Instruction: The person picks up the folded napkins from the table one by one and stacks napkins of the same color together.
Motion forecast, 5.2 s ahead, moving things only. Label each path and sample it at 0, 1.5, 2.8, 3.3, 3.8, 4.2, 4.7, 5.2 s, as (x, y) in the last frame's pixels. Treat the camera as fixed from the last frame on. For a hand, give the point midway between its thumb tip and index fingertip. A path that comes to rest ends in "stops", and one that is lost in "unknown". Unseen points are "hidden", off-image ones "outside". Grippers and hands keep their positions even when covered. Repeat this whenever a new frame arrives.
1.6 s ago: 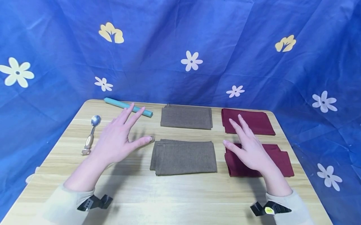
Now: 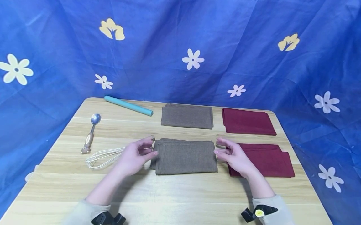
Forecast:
folded gray-brown napkin: (186, 156) (185, 158) (185, 158) (186, 155) (188, 148) (188, 141) (189, 131) (188, 125)
left hand: (146, 148) (150, 149) (149, 151) (148, 147) (149, 141) (148, 133) (148, 124) (148, 118)
right hand: (207, 146) (203, 151) (202, 154) (205, 151) (207, 143) (209, 136) (211, 128) (209, 122)

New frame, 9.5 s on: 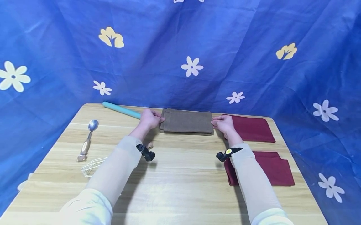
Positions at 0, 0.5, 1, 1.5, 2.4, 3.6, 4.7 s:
left hand: (153, 117) (153, 117) (151, 117) (151, 117) (161, 125) (178, 134) (202, 151)
right hand: (203, 121) (203, 121) (206, 121) (210, 121) (231, 127) (257, 138) (275, 149)

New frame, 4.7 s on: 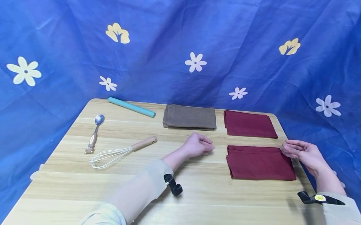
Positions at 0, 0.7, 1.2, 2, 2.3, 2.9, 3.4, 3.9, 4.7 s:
folded burgundy napkin: (261, 162) (261, 162) (260, 162) (262, 163) (261, 162) (256, 154) (252, 147) (251, 141) (250, 134)
left hand: (205, 146) (218, 152) (223, 153) (227, 155) (226, 156) (220, 145) (215, 139) (213, 134) (212, 127)
right hand: (277, 145) (277, 150) (274, 155) (274, 157) (273, 155) (270, 149) (269, 144) (269, 137) (265, 129)

